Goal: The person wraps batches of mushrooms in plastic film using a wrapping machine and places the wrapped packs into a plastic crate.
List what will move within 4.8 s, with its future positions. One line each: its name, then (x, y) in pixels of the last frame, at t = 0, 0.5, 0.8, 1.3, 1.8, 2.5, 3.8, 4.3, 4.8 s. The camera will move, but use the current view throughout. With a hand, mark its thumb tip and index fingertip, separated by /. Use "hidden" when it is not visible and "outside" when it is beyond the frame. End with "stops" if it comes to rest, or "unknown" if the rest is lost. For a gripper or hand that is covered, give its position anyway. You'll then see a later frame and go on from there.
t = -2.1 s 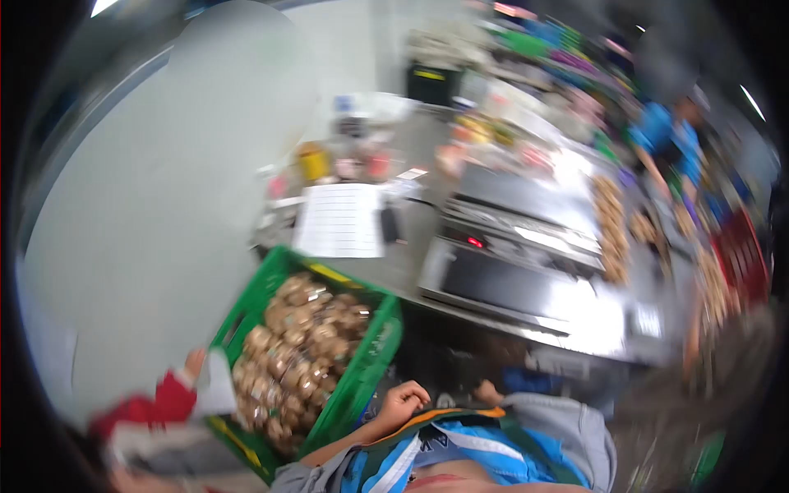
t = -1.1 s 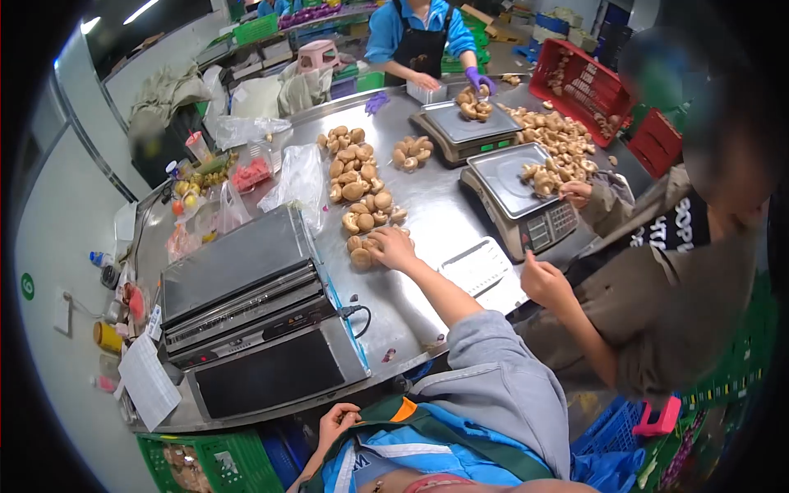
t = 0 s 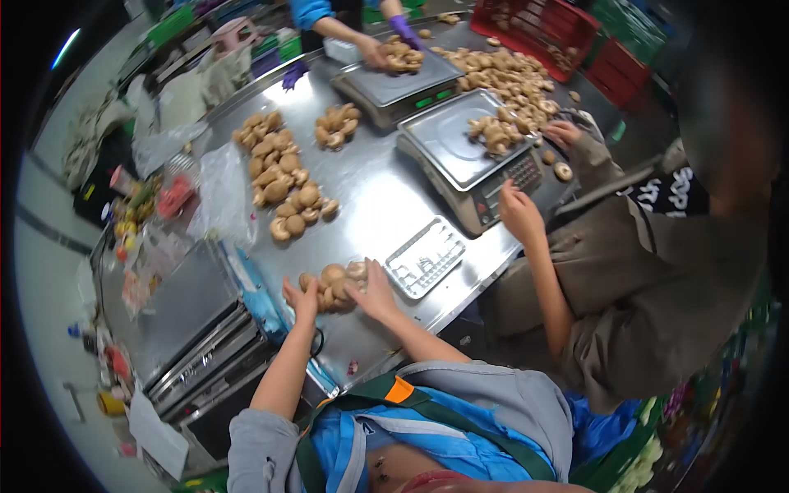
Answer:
clear tray of mushrooms: (330, 286) (311, 268) (188, 303) (165, 333) (165, 333) (165, 333) (165, 333) (165, 333) (171, 366)
clear plastic wrapping film: (202, 362) (202, 362) (202, 362) (202, 362) (202, 362) (202, 362) (203, 368) (182, 299) (196, 346)
left hand: (315, 281)/(286, 276) (292, 281)/(259, 260) (175, 317)/(146, 306) (140, 364)/(123, 351) (223, 462)/(221, 455) (236, 446)/(235, 441) (154, 404)/(154, 397) (127, 317)/(130, 315) (145, 371)/(153, 375)
right hand: (348, 285)/(369, 258) (323, 283)/(352, 239) (185, 305)/(196, 262) (155, 347)/(165, 315) unknown

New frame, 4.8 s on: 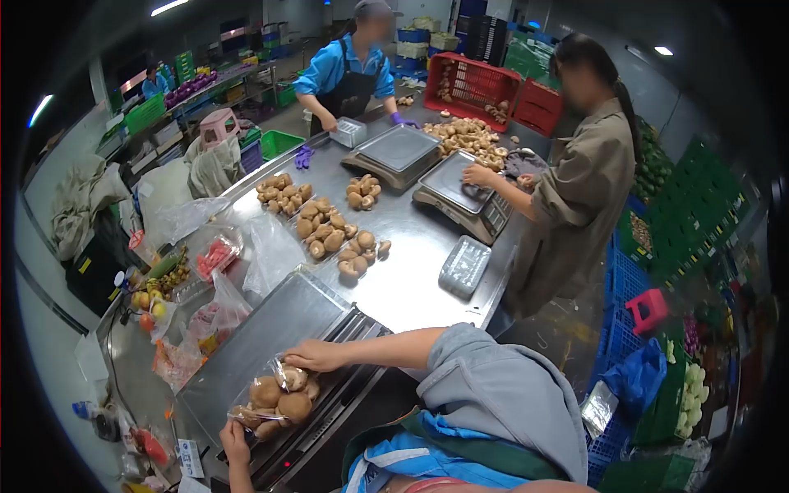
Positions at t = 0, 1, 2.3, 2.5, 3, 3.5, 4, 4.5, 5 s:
clear tray of mushrooms: (277, 401) (395, 455) (452, 383) (405, 441) hidden outside hidden hidden hidden
clear plastic wrapping film: (277, 394) (302, 404) stops
left hand: (235, 420)/(243, 424) (327, 491)/(336, 489) (439, 418)/(424, 407) (442, 454)/(378, 463) unknown
right hand: (285, 360)/(288, 363) (425, 417)/(431, 427) (475, 381)/(452, 370) (440, 449)/(415, 432) outside outside outside (401, 433)/(391, 428) (368, 243)/(365, 236)

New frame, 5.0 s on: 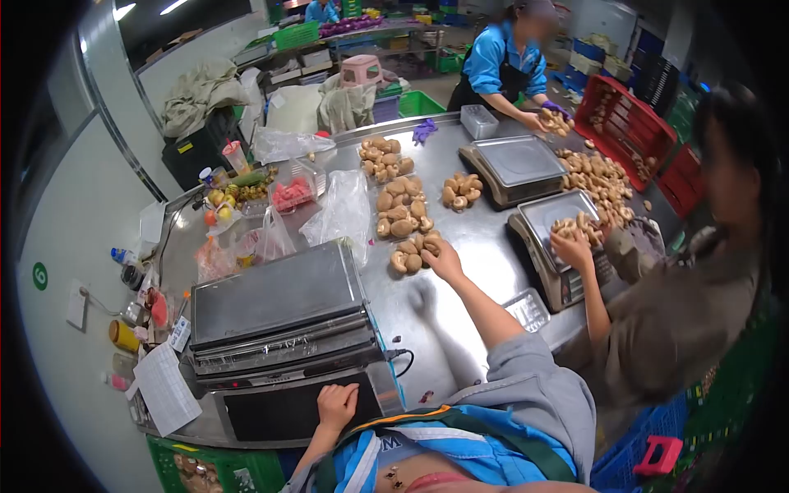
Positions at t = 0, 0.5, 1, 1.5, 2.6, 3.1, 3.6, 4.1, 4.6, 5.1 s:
clear tray of mushrooms: (415, 251) (414, 287) (444, 334) (441, 330) (251, 308) (249, 305) (258, 303) (246, 308) (244, 313) (241, 304)
left hand: (354, 391)/(355, 388) (371, 382)/(372, 379) (440, 336)/(434, 314) (427, 315)/(412, 312) (229, 340)/(220, 312) (217, 320)/(213, 283) (243, 320)/(234, 275) (243, 354)/(239, 324) (233, 337)/(232, 314) (232, 307)/(230, 290)
right hand: (425, 252)/(428, 242) (408, 279)/(412, 270) (442, 339)/(452, 319) (468, 330)/(480, 317) (270, 328)/(277, 301) (274, 320)/(281, 300) (271, 318)/(279, 291) (255, 320)/(253, 282) (247, 316)/(248, 309) (257, 317)/(248, 303)

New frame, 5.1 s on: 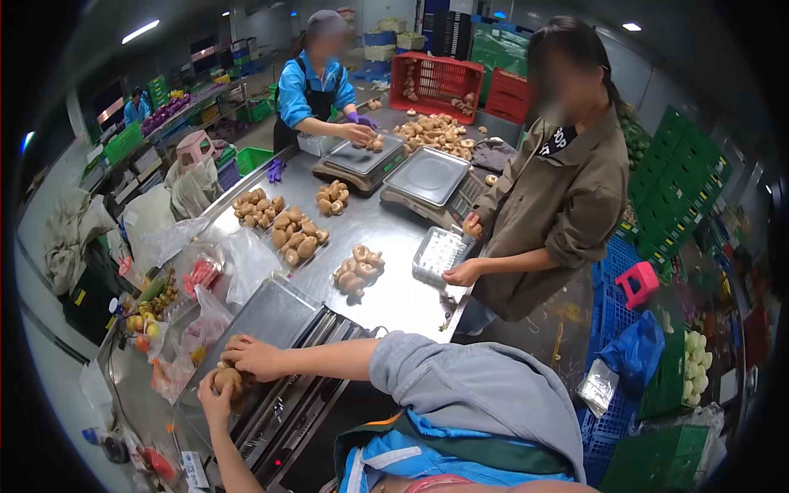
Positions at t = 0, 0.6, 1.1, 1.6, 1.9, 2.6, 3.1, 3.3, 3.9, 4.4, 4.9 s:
clear tray of mushrooms: (231, 380) (233, 375) (231, 378) (235, 382) (235, 379) (235, 379) (235, 379) (235, 379) (256, 395) (261, 394) (330, 440)
clear plastic wrapping film: (289, 402) (289, 402) (289, 402) (289, 402) (289, 402) (282, 405) (278, 410) (220, 353) (260, 391) (259, 388) (295, 401)
left hand: (226, 382)/(215, 370) (227, 381)/(215, 368) (226, 377)/(217, 371) (229, 376)/(216, 362) (220, 438)/(218, 428) (235, 460)/(238, 444) (227, 462)/(228, 457) (145, 382)/(150, 374) (226, 413)/(231, 413) (226, 415)/(237, 422) (296, 464)/(306, 469)
right hand: (252, 377)/(237, 369) (242, 379)/(220, 343) (231, 366)/(218, 344) (231, 375)/(218, 355) (279, 340)/(272, 334) (311, 354)/(292, 367) (314, 346)/(312, 349) (234, 260)/(228, 270) (261, 354)/(258, 353) (265, 356)/(269, 353) (335, 400)/(346, 410)

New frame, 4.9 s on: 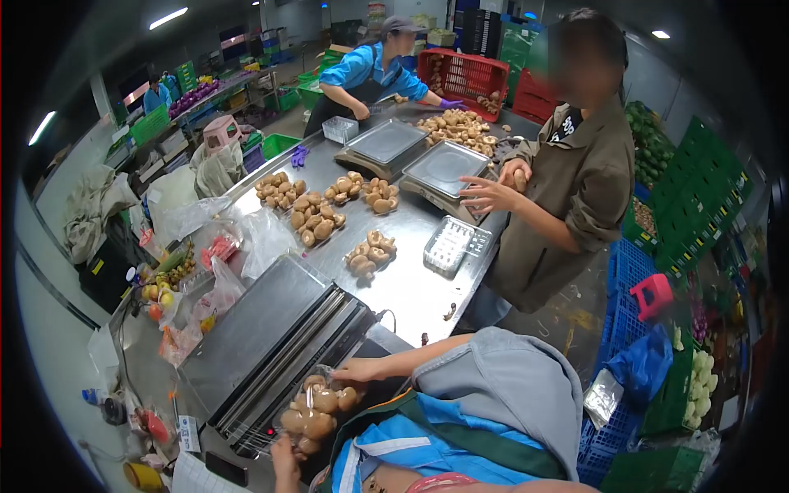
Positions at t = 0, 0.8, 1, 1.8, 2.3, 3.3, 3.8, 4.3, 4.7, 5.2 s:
clear tray of mushrooms: (317, 410) (366, 444) (360, 451) outside hidden hidden hidden hidden hidden hidden
clear tray of mushrooms: (370, 253) (370, 253) (370, 253) (370, 253) (370, 253) (370, 253) (370, 253) (370, 253) (368, 257) (386, 282)
left hand: (283, 432)/(292, 440) (346, 464)/(358, 466) (350, 456)/(360, 455) outside unknown
right hand: (328, 372)/(338, 385) (385, 413)/(387, 422) (370, 423)/(374, 429) outside outside outside outside (419, 332)/(415, 324) (366, 237)/(368, 224) (399, 270)/(398, 256)

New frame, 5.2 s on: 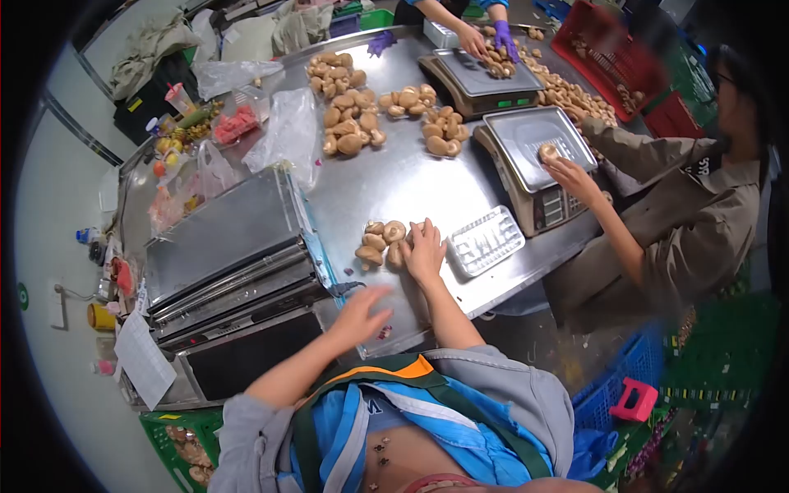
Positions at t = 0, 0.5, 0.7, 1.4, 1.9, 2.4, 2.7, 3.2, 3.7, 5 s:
clear tray of mushrooms: (386, 244) (401, 242) (379, 204) (179, 263) (179, 263) (179, 263) (180, 268) (194, 357) (239, 380) (169, 465)
clear plastic wrapping film: (237, 302) (237, 302) (237, 302) (237, 302) (227, 292) (200, 228) (216, 251) hidden hidden hidden
left hand: (388, 311)/(387, 289) (384, 228)/(364, 215) (356, 208)/(329, 181) (140, 275)/(138, 258) (157, 323)/(161, 315) (131, 233)/(137, 230) (157, 260)/(163, 255) (160, 345)/(172, 351) (196, 385)/(208, 399) (177, 466)/(179, 455)
right hand: (404, 243)/(414, 224) (410, 242)/(436, 218) (384, 211)/(416, 176) (197, 270)/(208, 235) (227, 294)/(218, 286) (182, 192)/(187, 190) (197, 234)/(201, 231) (213, 317)/(226, 331) (289, 358)/(291, 366) (186, 483)/(165, 460)

